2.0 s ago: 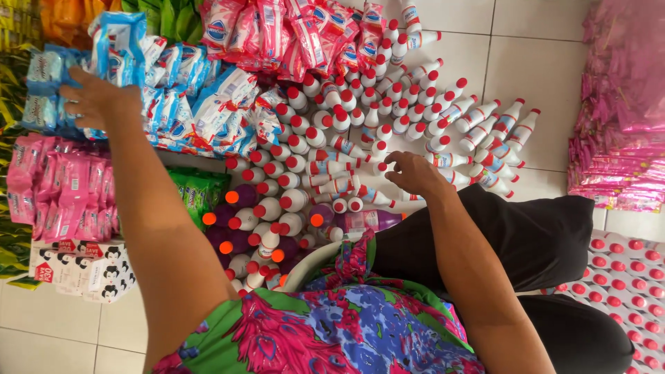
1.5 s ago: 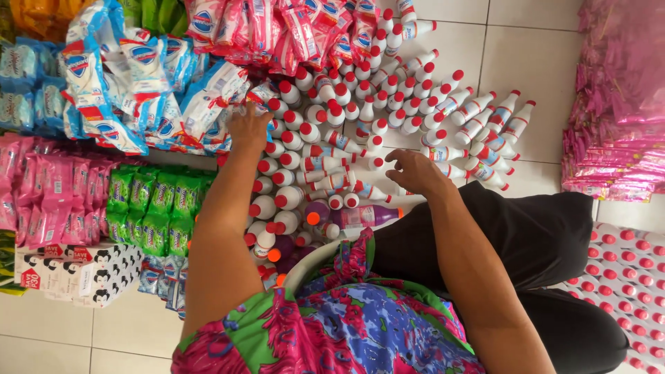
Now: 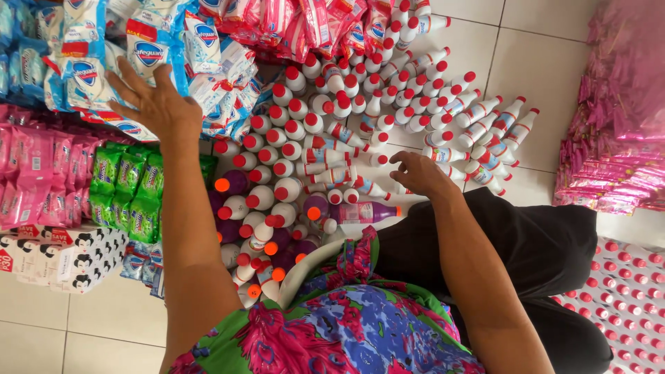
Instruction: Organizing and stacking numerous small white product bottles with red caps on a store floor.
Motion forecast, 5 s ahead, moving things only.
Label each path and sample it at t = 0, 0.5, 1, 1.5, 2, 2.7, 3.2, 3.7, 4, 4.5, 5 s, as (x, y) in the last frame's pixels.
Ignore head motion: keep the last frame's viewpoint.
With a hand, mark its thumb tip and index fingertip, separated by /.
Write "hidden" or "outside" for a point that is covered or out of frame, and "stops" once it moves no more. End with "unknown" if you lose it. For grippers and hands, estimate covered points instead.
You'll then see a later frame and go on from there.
white bottle with red cap: hidden hidden (359, 93) (367, 90) (366, 93) (366, 97) (358, 89) (346, 111) (374, 118) (396, 123) (400, 129)
white bottle with red cap: hidden hidden hidden hidden hidden hidden (364, 116) (389, 115) (405, 126) (427, 137) (426, 148)
left hand: (180, 105)/(172, 78) (333, 116)/(335, 94) (364, 94)/(361, 72) (373, 98)/(367, 86) (368, 105)/(371, 85) (372, 109)/(369, 83) (364, 97)/(354, 76) (359, 114)/(351, 101) (387, 147)/(377, 89) (412, 139)/(416, 117) (417, 144)/(413, 130)
right hand: (393, 175)/(394, 162) (377, 146)/(377, 134) (358, 130)/(366, 105) (341, 127)/(345, 118) (348, 129)/(356, 129) (358, 150)/(340, 138) (360, 139)/(351, 133) (377, 116)/(389, 104) (393, 129)/(400, 114) (418, 132)/(428, 120) (425, 143)/(432, 133)

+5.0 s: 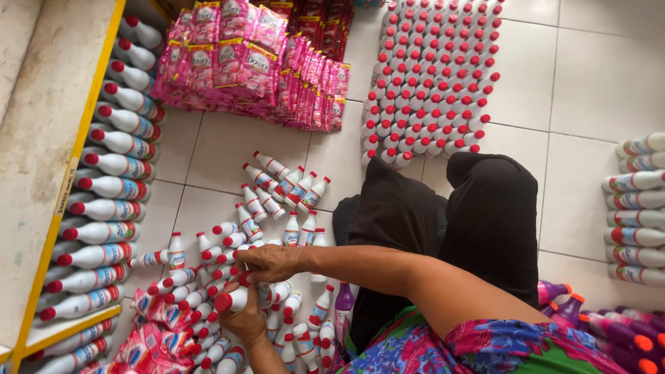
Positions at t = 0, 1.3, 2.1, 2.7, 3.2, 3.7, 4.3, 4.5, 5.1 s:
white bottle with red cap: (235, 300) (339, 185) (654, 69) (630, 51) (655, 50) outside outside outside outside
white bottle with red cap: (257, 278) (361, 162) outside (660, 62) (652, 73) outside outside outside outside
left hand: (254, 281)/(240, 284) (348, 190)/(324, 165) (620, 101)/(642, 57) (610, 72)/(627, 49) (634, 69)/(655, 51) (656, 68)/outside (658, 65)/(662, 47) (655, 68)/outside (613, 67)/(616, 62)
right hand: (250, 282)/(244, 271) (352, 187)/(342, 143) (605, 105)/outside (602, 83)/(647, 69) (608, 82)/(637, 83) (629, 77)/(664, 82) (643, 77)/(648, 89) (652, 75)/(659, 86) (614, 79)/(613, 84)

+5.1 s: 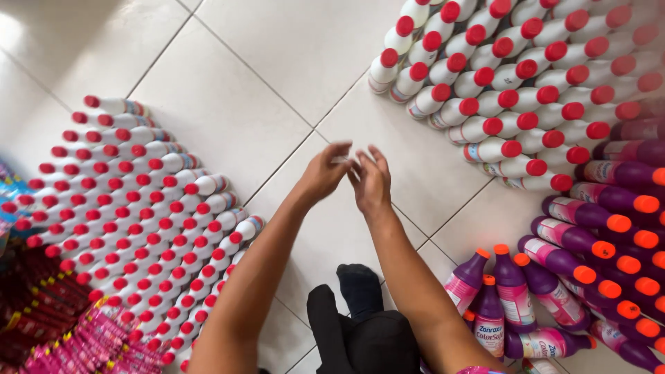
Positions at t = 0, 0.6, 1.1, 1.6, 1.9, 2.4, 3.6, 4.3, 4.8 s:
left hand: (349, 162)/(348, 143) outside outside outside outside outside outside outside outside
right hand: (364, 158)/(369, 145) (355, 242)/(356, 226) outside outside outside outside outside outside outside

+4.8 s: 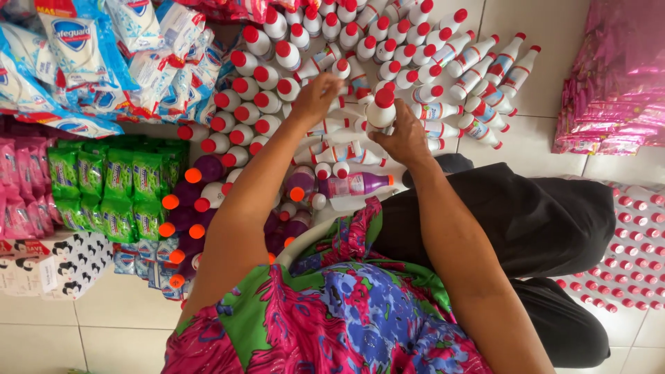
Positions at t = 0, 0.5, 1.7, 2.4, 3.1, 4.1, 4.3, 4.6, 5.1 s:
white bottle with red cap: (381, 110) (391, 107) (435, 113) (446, 113) (447, 121) outside outside outside outside
white bottle with red cap: hidden hidden hidden (348, 108) (349, 113) outside outside outside outside
left hand: (341, 90)/(337, 84) (318, 99)/(316, 96) (322, 119)/(319, 97) (328, 118)/(320, 102) (321, 120)/(317, 101) (558, 185)/(598, 145) outside outside outside
right hand: (369, 137)/(386, 105) (369, 138)/(384, 103) (379, 137)/(393, 104) (383, 137)/(396, 102) (385, 140)/(399, 107) (585, 195)/(660, 186) outside outside outside

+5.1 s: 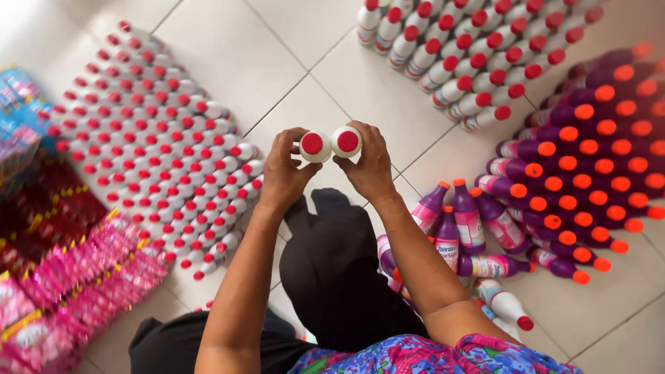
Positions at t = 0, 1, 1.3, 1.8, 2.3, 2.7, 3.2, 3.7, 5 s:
white bottle with red cap: (347, 142) (458, 79) (468, 72) (473, 56) stops
white bottle with red cap: (315, 146) (441, 67) (454, 55) (454, 41) stops
left hand: (320, 165)/(306, 135) (416, 114)/(422, 91) (436, 108)/(430, 86) (423, 101)/(414, 72) (294, 127)/(291, 112) (172, 266)/(158, 252) outside outside outside
right hand: (334, 160)/(348, 126) (426, 114)/(438, 110) (439, 108)/(458, 108) (435, 92)/(460, 91) (384, 114)/(390, 104) (297, 107)/(299, 88) (195, 275)/(183, 259) outside outside

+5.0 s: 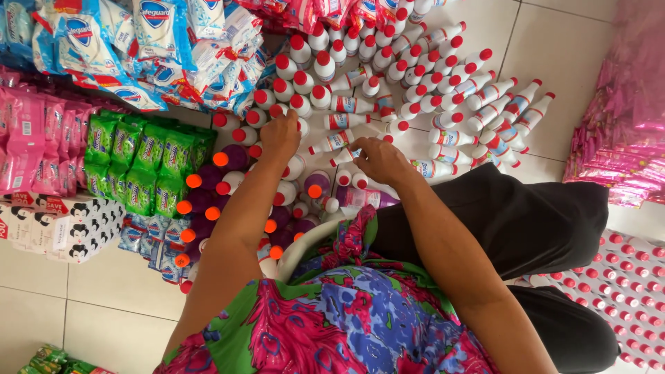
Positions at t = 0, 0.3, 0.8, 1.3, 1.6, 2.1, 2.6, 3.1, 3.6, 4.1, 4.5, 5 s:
white bottle with red cap: (296, 128) (319, 137) (358, 143) (363, 144) (365, 143) (371, 141) (378, 140) (445, 136) outside outside outside outside
white bottle with red cap: hidden hidden (289, 145) (292, 144) (304, 141) (337, 115) (362, 121) (444, 118) outside outside outside outside
left hand: (299, 133)/(291, 118) (326, 142)/(320, 126) (304, 150)/(309, 126) (287, 147)/(292, 135) (299, 147)/(297, 131) (341, 109)/(337, 100) (374, 138)/(373, 105) (450, 138)/(456, 97) outside outside outside outside
right hand: (355, 160)/(353, 147) (352, 165)/(354, 128) (359, 165)/(362, 133) (362, 167)/(364, 135) (364, 166)/(368, 132) (368, 165)/(375, 127) (365, 165)/(372, 127) (423, 153)/(454, 118) outside outside outside outside

